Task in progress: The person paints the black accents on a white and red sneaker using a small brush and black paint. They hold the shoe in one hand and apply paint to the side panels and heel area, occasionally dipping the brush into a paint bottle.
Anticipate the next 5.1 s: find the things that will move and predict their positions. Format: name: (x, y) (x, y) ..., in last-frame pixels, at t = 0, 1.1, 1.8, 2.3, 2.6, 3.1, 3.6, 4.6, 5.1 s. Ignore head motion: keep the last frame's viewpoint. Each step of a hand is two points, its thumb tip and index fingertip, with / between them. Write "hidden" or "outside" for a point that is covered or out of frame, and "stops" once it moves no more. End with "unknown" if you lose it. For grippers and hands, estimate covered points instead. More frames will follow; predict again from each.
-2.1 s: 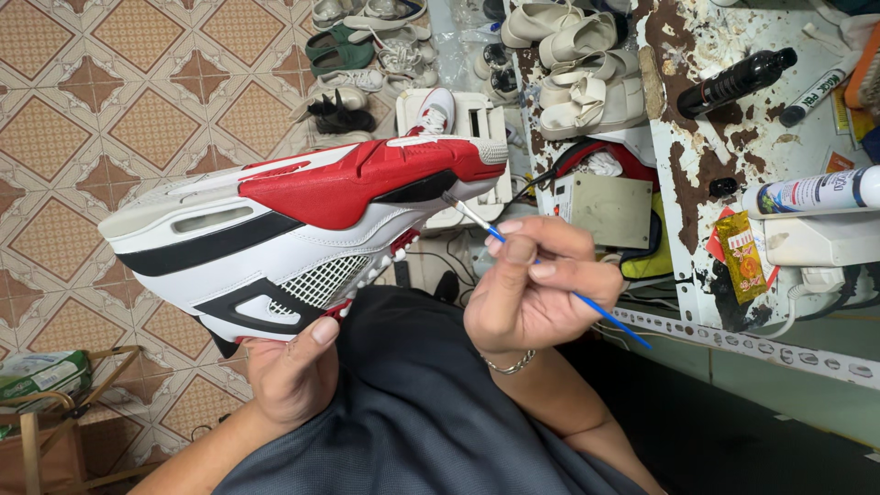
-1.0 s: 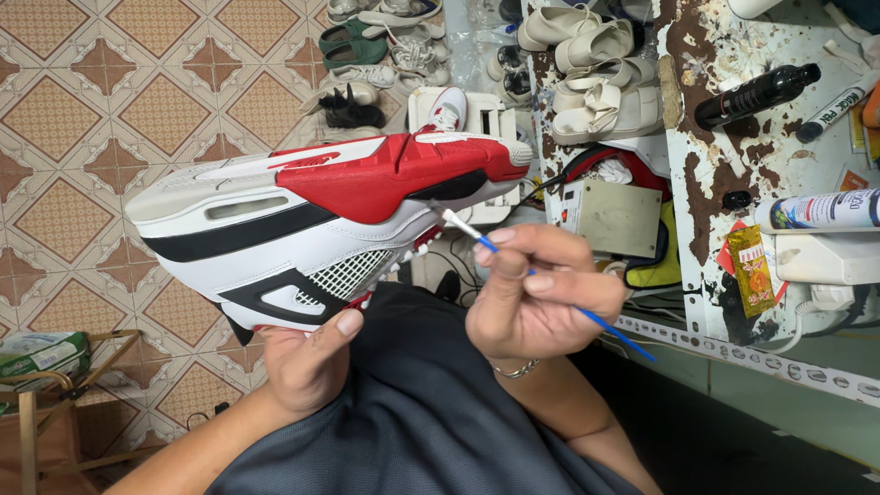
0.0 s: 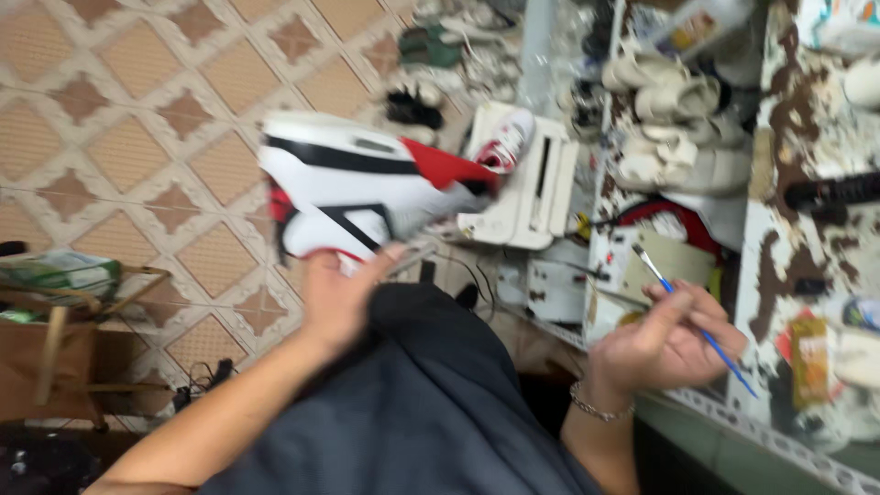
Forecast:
white, red and black sneaker: (369, 186) (317, 255) (147, 248) (174, 215) (218, 175) (213, 151) (248, 124) stops
white, red and black sneaker: (506, 143) (495, 147) (387, 119) (226, 108) (226, 93) (232, 84) (200, 76) (314, 348) (422, 41)
small blue paintbrush: (693, 319) hidden (451, 145) (295, 163) (287, 155) (317, 163) (354, 171) (410, 360) (672, 449)
left hand: (392, 251)/(386, 253) (291, 275)/(292, 274) (107, 267)/(117, 268) (144, 227)/(145, 230) (191, 183)/(196, 190) (199, 168)/(192, 169) (239, 80)/(255, 67) (304, 337)/(356, 313) (405, 26)/(395, 31)
right hand: (687, 292)/(699, 316) (488, 194)/(502, 176) (435, 162)/(447, 160) (289, 171)/(293, 157) (279, 167)/(282, 152) (301, 172)/(304, 161) (333, 196)/(335, 175) (385, 378)/(399, 344) (693, 462)/(703, 427)

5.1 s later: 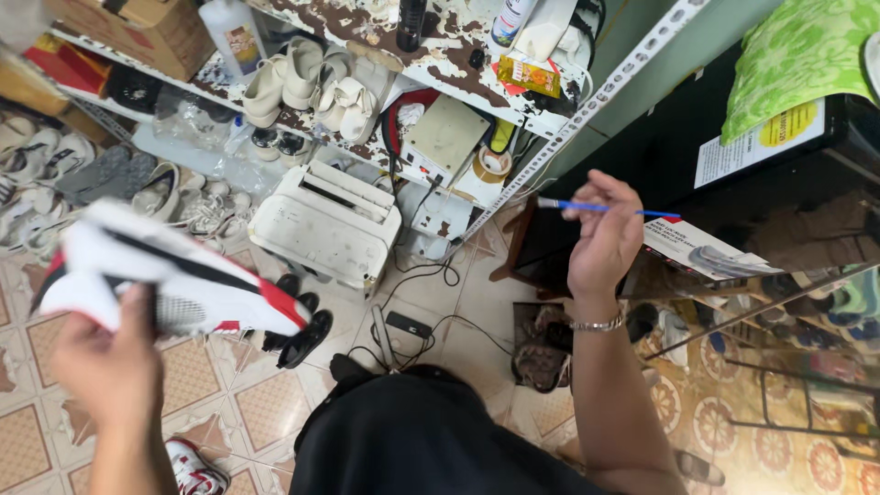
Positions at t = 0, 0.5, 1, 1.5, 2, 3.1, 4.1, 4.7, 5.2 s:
white, red and black sneaker: (165, 279) (200, 352) (321, 269) (318, 231) (282, 239) (268, 316) (265, 314) (267, 312) (259, 316)
small blue paintbrush: (605, 209) (568, 59) (558, 52) (552, 54) (548, 58) (385, 261) (374, 264) stops
left hand: (138, 294)/(140, 304) (183, 380)/(177, 388) (296, 293)/(296, 298) (281, 253)/(287, 255) (227, 241)/(236, 260) (224, 236)/(249, 228) stops
right hand: (618, 199)/(595, 178) (546, 55)/(560, 38) (534, 51)/(537, 44) (532, 51)/(534, 44) (532, 53)/(542, 49) (369, 274)/(388, 248) (354, 278)/(371, 254) (354, 282)/(373, 257) (347, 286)/(368, 260)

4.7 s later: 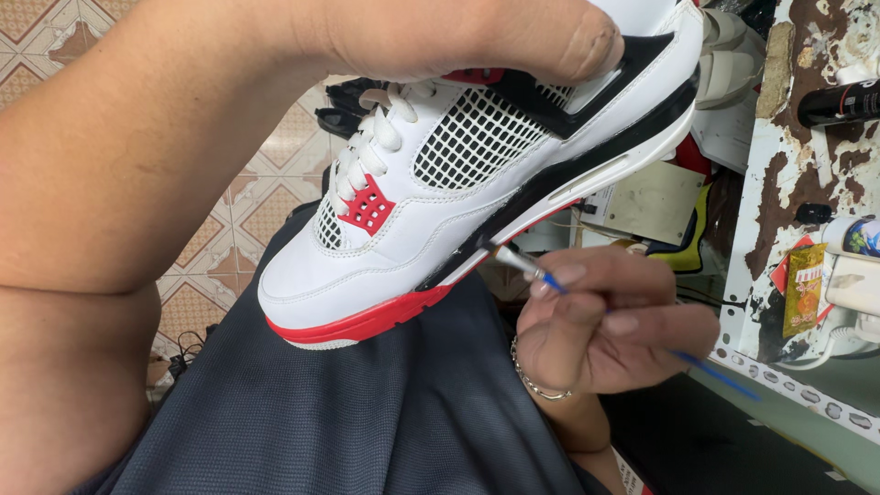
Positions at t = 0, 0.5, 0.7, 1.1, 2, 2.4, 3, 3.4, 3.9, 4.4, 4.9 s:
white, red and black sneaker: (465, 183) (456, 178) (458, 181) (462, 174) (456, 175) (454, 177) (445, 176) (443, 177) (441, 178) (434, 173) (436, 170)
small blue paintbrush: (616, 319) (608, 320) (610, 330) (598, 337) (589, 337) (591, 345) (580, 337) (578, 341) (570, 343) (561, 352) (554, 356)
left hand: (604, 53)/(596, 62) (603, 54)/(596, 74) (604, 55)/(593, 71) (611, 43)/(597, 62) (599, 46)/(586, 65) (596, 49)/(584, 74) (603, 66)/(575, 93) (598, 74)/(577, 94) (590, 67)/(567, 94) (585, 47)/(563, 72) (593, 33)/(572, 49)
right hand: (570, 291)/(624, 303) (557, 280)/(618, 300) (565, 282)/(622, 304) (549, 308)/(607, 316) (534, 301)/(594, 312) (537, 304)/(592, 319) (528, 291)/(584, 310) (524, 293)/(580, 311) (516, 293)/(573, 313) (496, 310)/(559, 326) (494, 314)/(556, 331)

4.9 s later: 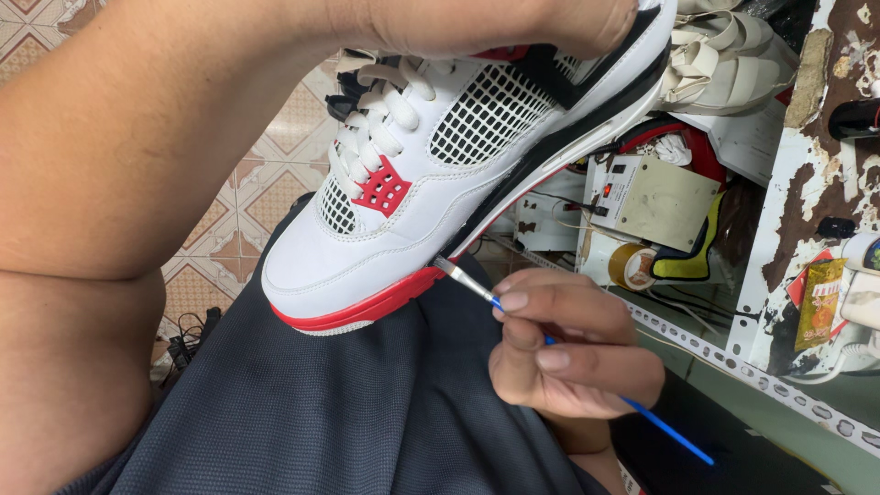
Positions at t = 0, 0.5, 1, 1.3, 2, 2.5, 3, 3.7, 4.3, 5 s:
white, red and black sneaker: (458, 168) (458, 171) (454, 177) (451, 181) (436, 187) (434, 187) (431, 187) (428, 186) (423, 186) (237, 61)
small blue paintbrush: (573, 359) (596, 338) (594, 349) (600, 347) (591, 336) (587, 333) (588, 338) (587, 344) (598, 297) (629, 225)
left hand: (630, 37)/(602, 52) (615, 46)/(599, 63) (618, 55)/(595, 78) (602, 83)/(589, 96) (582, 99)/(578, 89) (570, 104)/(574, 94) (578, 91)/(571, 80) (539, 103)/(562, 81) (533, 85)/(482, 72) (178, 13)/(181, 36)
right hand: (513, 315)/(576, 335) (537, 295)/(589, 315) (542, 301)/(591, 321) (551, 292)/(600, 317) (536, 277)/(584, 301) (535, 274)/(583, 298) (533, 274)/(580, 301) (528, 275)/(579, 302) (545, 244)/(589, 268) (611, 222)/(635, 212)

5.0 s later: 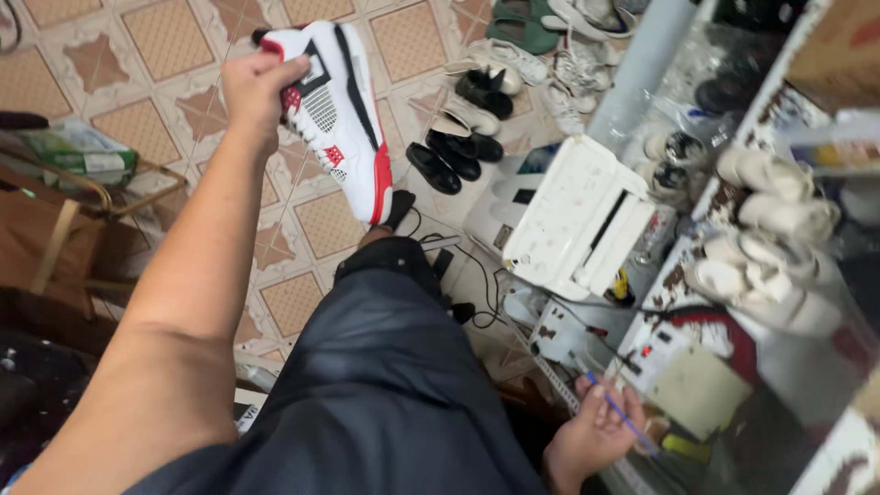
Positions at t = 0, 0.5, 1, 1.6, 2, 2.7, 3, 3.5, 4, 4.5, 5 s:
white, red and black sneaker: (337, 121) (311, 130) (342, 92) (373, 112) stops
small blue paintbrush: (616, 408) (526, 301) (542, 305) (564, 311) outside outside outside stops
black paint bottle: (862, 415) (862, 415) (862, 415) (862, 415) (862, 415) (862, 415) (865, 428) (731, 407) (653, 416) (652, 468) (630, 492)
left hand: (306, 64)/(300, 82) (263, 136)/(277, 149) (316, 128)/(321, 133) (367, 194)/(373, 181) (428, 176)/(432, 163) (857, 478)/outside outside outside outside outside outside
right hand: (601, 389)/(625, 389) (511, 296)/(525, 293) (503, 283)/(514, 281) (549, 297)/(564, 297) (641, 474)/outside outside outside outside outside outside outside

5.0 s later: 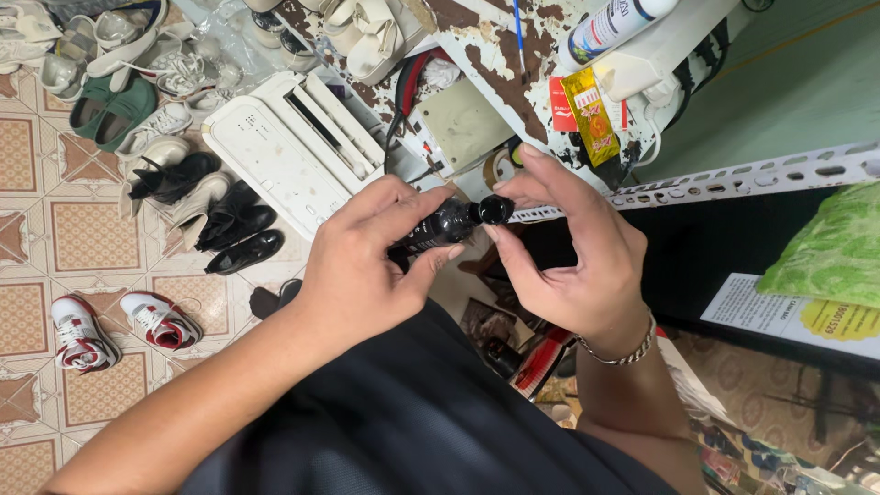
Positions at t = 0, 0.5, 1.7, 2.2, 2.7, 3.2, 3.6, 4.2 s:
black paint bottle: (437, 227) (454, 232) (574, 216) (586, 221) (596, 222) (578, 220) (551, 201) outside
small black bottle cap: (495, 209) (508, 223) (698, 217) (703, 223) (702, 188) (673, 217) (622, 200) outside
left hand: (448, 252)/(448, 192) (469, 258)/(467, 194) (605, 260)/(628, 183) (618, 268)/(652, 189) (627, 270)/(657, 186) (600, 265)/(625, 193) (569, 235)/(594, 177) (512, 4)/outside
right hand: (495, 222)/(534, 150) (526, 231)/(507, 175) (696, 241)/(735, 205) (705, 244)/(718, 224) (706, 212)/(728, 162) (679, 242)/(688, 207) (627, 221)/(628, 196) (550, 208)/(573, 185)

